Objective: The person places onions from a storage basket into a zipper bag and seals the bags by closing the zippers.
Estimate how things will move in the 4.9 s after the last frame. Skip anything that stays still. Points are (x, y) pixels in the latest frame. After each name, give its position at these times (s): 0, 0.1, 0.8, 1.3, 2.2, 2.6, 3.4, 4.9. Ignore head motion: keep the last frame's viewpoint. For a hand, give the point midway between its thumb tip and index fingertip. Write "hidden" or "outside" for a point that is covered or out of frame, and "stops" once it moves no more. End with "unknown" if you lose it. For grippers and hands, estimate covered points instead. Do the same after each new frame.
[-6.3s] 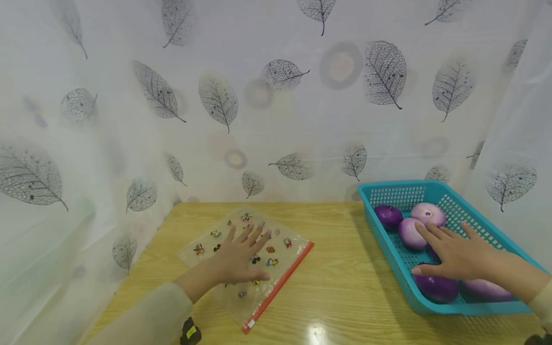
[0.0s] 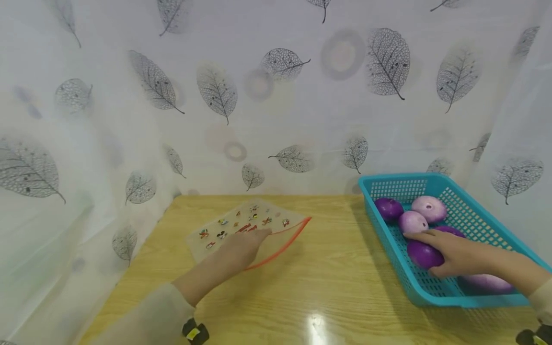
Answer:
clear zipper bag with red zip: (248, 233) (249, 231) (262, 226) (265, 221) (274, 220) (281, 219) (287, 217) (293, 227)
dark purple onion: (427, 253) (426, 253) (426, 231) (419, 223) (399, 212) (381, 211) (329, 197) (290, 232)
left hand: (263, 236) (262, 234) (256, 214) (261, 206) (269, 202) (277, 200) (291, 192) (292, 179)
right hand: (416, 255) (415, 254) (416, 231) (410, 220) (387, 214) (373, 214) (321, 199) (309, 205)

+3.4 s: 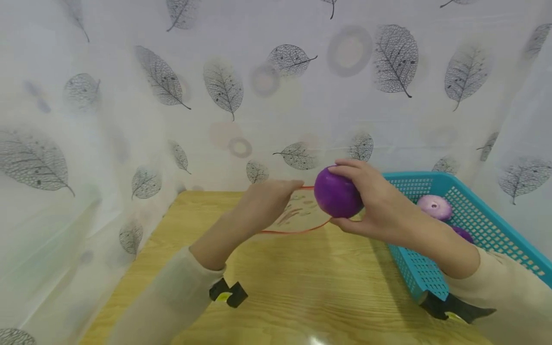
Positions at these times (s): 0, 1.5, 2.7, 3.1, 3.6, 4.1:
clear zipper bag with red zip: (293, 213) (299, 223) stops
dark purple onion: (338, 192) (298, 227) stops
left hand: (297, 188) (299, 175) (294, 172) (295, 173) stops
right hand: (329, 195) (316, 200) (351, 188) (362, 191) (379, 193) (399, 194)

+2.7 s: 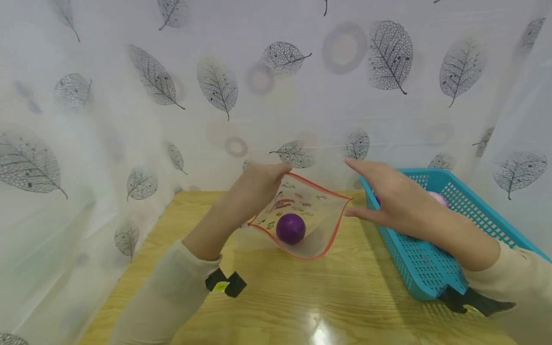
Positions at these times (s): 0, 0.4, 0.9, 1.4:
right hand: (345, 186) (357, 189) (374, 191) (394, 191)

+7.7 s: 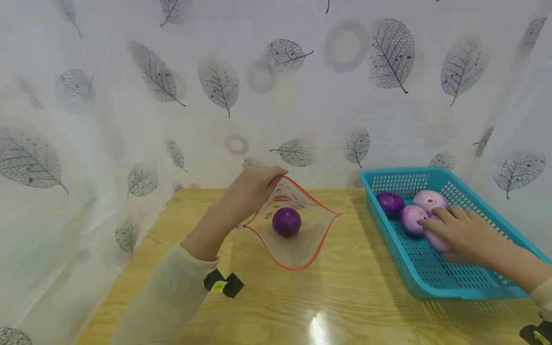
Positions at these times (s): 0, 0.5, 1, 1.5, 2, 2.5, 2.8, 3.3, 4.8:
pale purple oval onion: (441, 235) (428, 222) (409, 220) (390, 223) (369, 229) (354, 231) (344, 232) (322, 235) (296, 236)
left hand: (285, 177) (287, 176) (285, 177) (285, 177) (288, 179) (294, 181) (295, 182) (295, 182) (291, 178)
right hand: (429, 237) (419, 224) (399, 224) (381, 232) (360, 238) (342, 240) (330, 244) (310, 247) (315, 233)

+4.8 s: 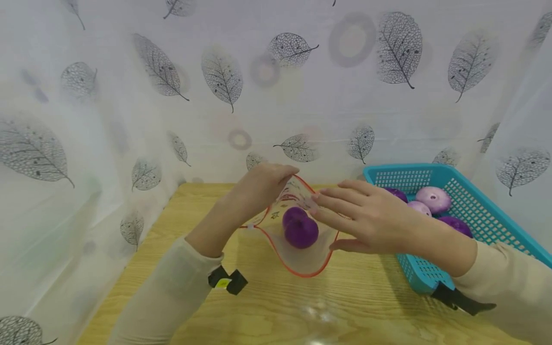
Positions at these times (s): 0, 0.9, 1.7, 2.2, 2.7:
right hand: (320, 230) (346, 208) (368, 193) (387, 186) (405, 182)

